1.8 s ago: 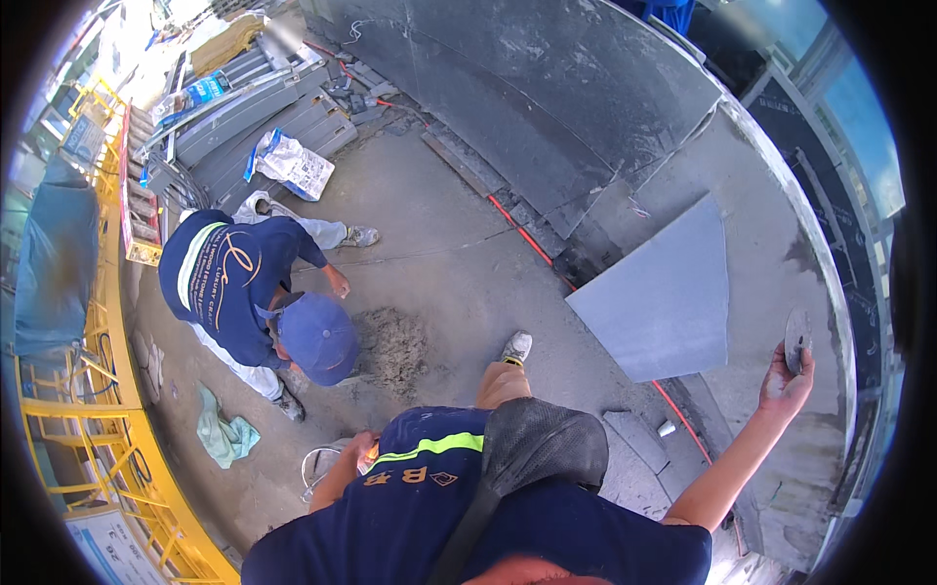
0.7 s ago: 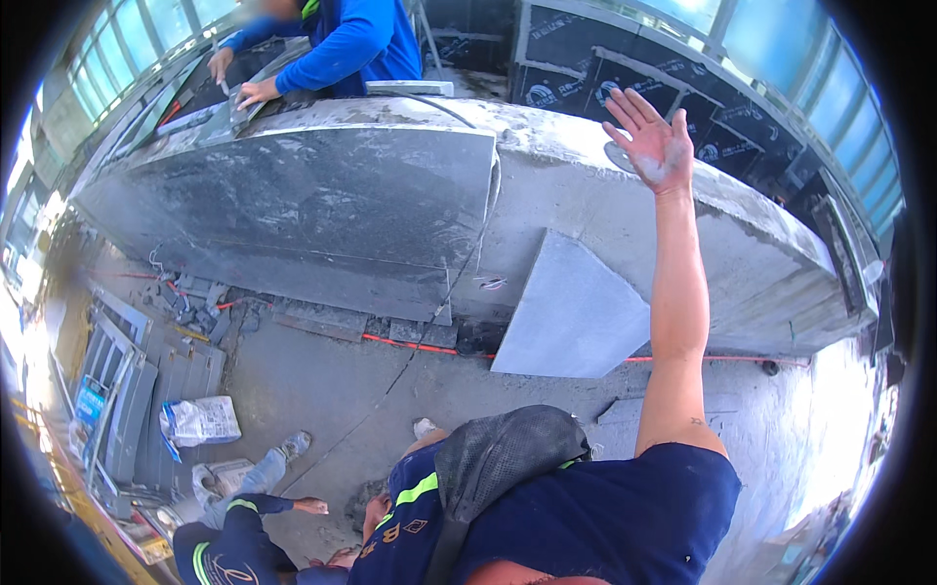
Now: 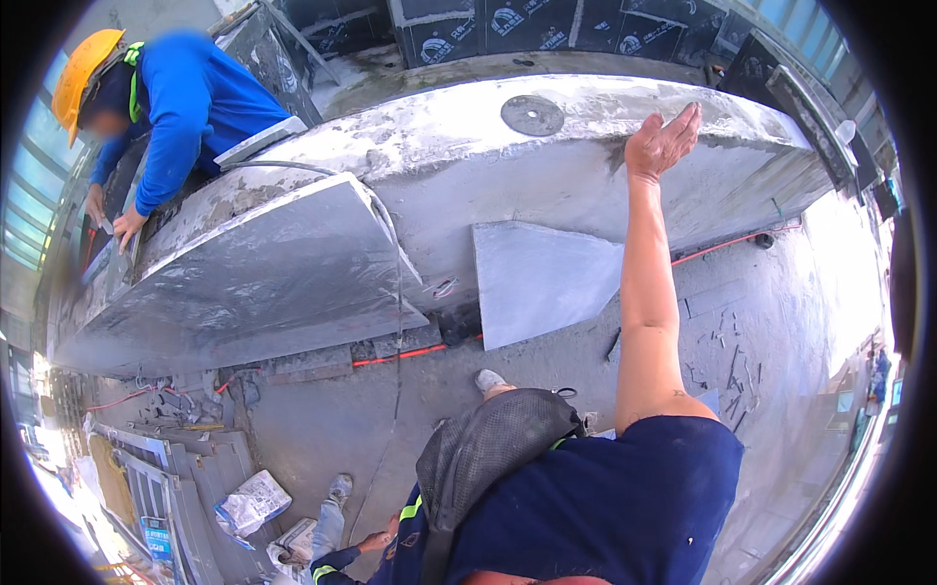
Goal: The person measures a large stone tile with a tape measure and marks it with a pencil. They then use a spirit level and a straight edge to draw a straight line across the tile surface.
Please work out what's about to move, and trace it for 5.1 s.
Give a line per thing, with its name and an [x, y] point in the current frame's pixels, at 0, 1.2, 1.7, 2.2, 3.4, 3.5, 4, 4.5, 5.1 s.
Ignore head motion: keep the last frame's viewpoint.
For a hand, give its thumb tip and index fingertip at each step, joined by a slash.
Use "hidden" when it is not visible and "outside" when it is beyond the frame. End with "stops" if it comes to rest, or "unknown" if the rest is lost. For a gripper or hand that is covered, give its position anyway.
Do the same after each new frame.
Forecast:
yellow tape measure: hidden [386, 467] [425, 315] [470, 125] stops
thin metal straight edge strip: [261, 139] [261, 139] [261, 139] [261, 139] [332, 110] [333, 115] [330, 103] [324, 156] [250, 423]
left hand: [397, 513]/[390, 510] [377, 455]/[379, 454] [370, 307]/[403, 275] [296, 327]/[305, 285] [257, 143]/[251, 100] [281, 148]/[278, 112] [251, 130]/[253, 118] [261, 296]/[245, 289] [283, 507]/[267, 514]
right hand: [644, 110]/[682, 98] [546, 212]/[490, 228] [443, 348]/[413, 278] [479, 156]/[472, 100] [573, 199]/[585, 131] [593, 205]/[607, 142] [626, 213]/[640, 165] [398, 176]/[341, 119] [235, 472]/[247, 465]

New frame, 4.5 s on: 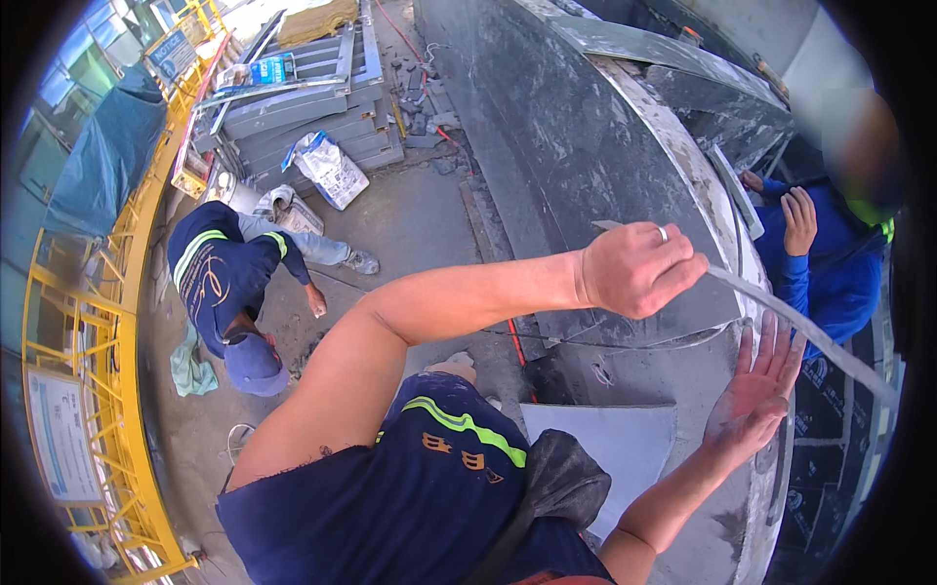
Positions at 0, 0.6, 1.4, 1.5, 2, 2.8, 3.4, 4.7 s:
thin metal straight edge strip: [764, 298] [469, 195] [403, 140] [406, 138] [435, 135] hidden hidden [318, 16]
green spirit level: [272, 91] [272, 91] [272, 91] [272, 91] [272, 91] [282, 93] [277, 97] [229, 114]
left hand: [682, 265]/[696, 256] [389, 238]/[375, 218] [320, 94]/[317, 81] [327, 89]/[323, 78] [345, 76]/[353, 77] [308, 90]/[299, 104] [290, 93]/[287, 104] [266, 135]/[241, 148]
right hand: [789, 411]/[801, 329] [428, 186]/[431, 196] [387, 125]/[394, 148] [391, 122]/[400, 142] [402, 113]/[399, 124] [535, 226]/[543, 234] [507, 197]/[516, 203] [289, 20]/[289, 25]

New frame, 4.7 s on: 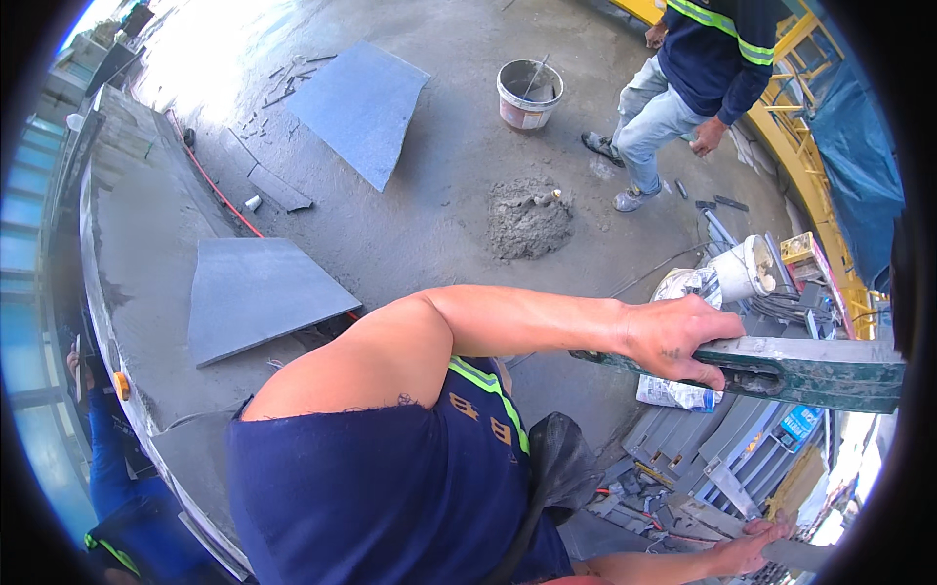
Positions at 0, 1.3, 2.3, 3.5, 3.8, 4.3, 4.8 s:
thin metal straight edge strip: [761, 544] outside [296, 99] [283, 220] [275, 205] stops
green spirit level: [783, 371] outside [295, 57] [362, 99] [364, 99] [364, 105] [361, 108]
left hand: [709, 391]/[732, 348] [321, 58]/[317, 44] [308, 62]/[319, 78] [396, 68]/[401, 80] [404, 69]/[409, 80] [403, 83]/[401, 82] [393, 101]/[405, 79]
right hand: [788, 525]/[788, 514] outside [294, 97]/[298, 93] [304, 215]/[305, 229] [300, 204]/[296, 210] [294, 201]/[290, 204] [289, 198]/[290, 204]

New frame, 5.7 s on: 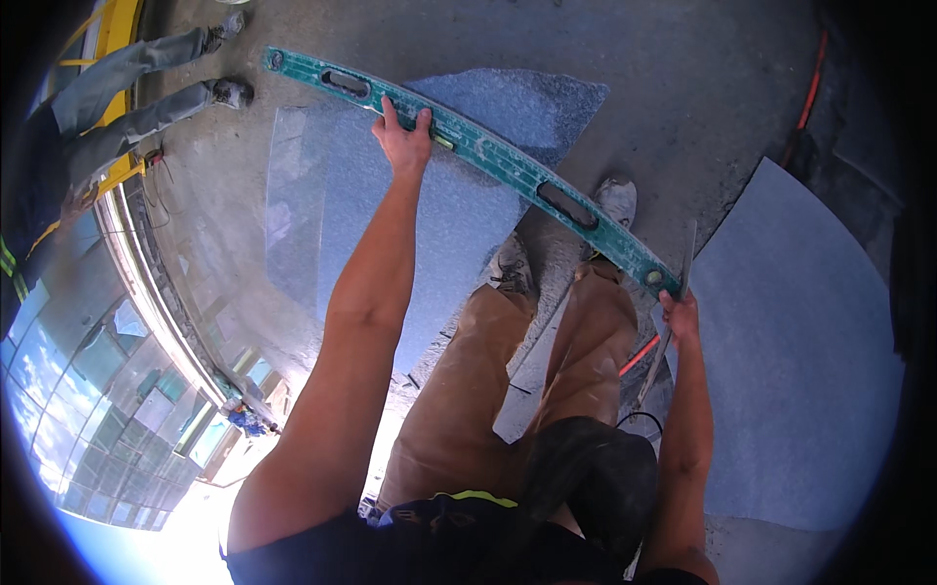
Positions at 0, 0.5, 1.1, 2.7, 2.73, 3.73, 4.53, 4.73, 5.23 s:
thin metal straight edge strip: [672, 314] [673, 313] [675, 313] [676, 316] [674, 315] [561, 155] [634, 186] [619, 181] [614, 182]
left hand: [426, 114]/[381, 101] [421, 116]/[377, 106] [421, 118]/[385, 102] [439, 126]/[387, 107] [444, 129]/[387, 107] [470, 132]/[392, 104] [466, 115]/[391, 102] stops
right hand: [661, 292]/[666, 282] [660, 291]/[666, 281] [662, 291]/[668, 278] [663, 296]/[671, 282] [664, 296]/[672, 282] [576, 173]/[573, 162] [600, 195]/[622, 165] [600, 208]/[615, 176] [601, 213]/[610, 181]

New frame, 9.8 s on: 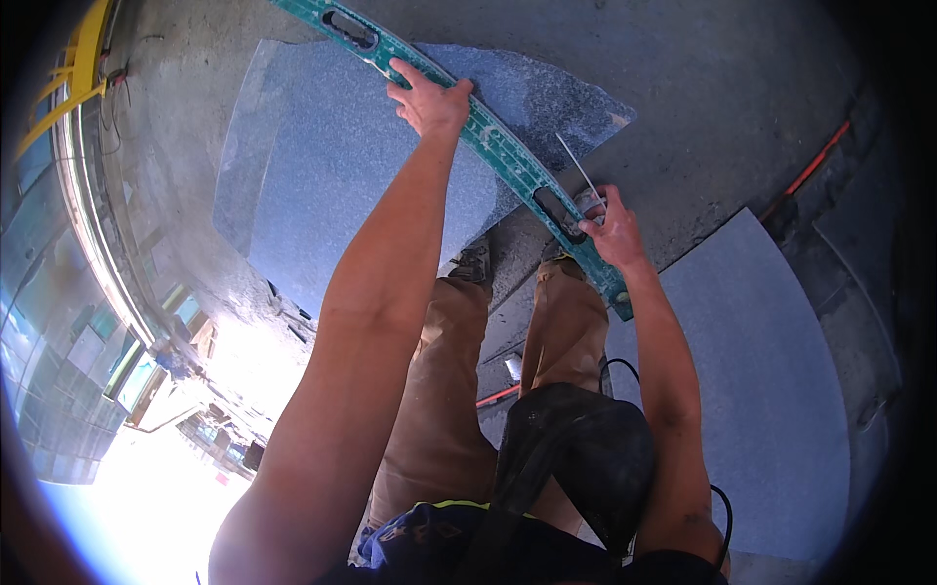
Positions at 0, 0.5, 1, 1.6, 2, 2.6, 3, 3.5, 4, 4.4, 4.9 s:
thin metal straight edge strip: [597, 199] [597, 199] [597, 198] [597, 199] [598, 198] [552, 161] [512, 125] [486, 100] [477, 92] [499, 115] [494, 110]
green spirit level: [480, 130] [479, 129] [479, 128] [480, 129] [480, 128] [477, 124] [472, 116] [465, 109] stops
left hand: [468, 89]/[390, 64] [467, 89]/[389, 64] [468, 89]/[388, 64] [468, 90]/[388, 63] [469, 87]/[389, 62] [462, 110]/[393, 60] [466, 113]/[400, 61] [467, 116]/[404, 63] unknown
right hand: [584, 223]/[597, 194] [584, 223]/[597, 194] [584, 223]/[596, 194] [585, 223]/[596, 196] [584, 222]/[596, 195] [565, 185]/[567, 177] [523, 146]/[526, 138] [491, 116]/[497, 110] [487, 111]/[490, 104] [506, 133]/[509, 123] [507, 136]/[507, 121]

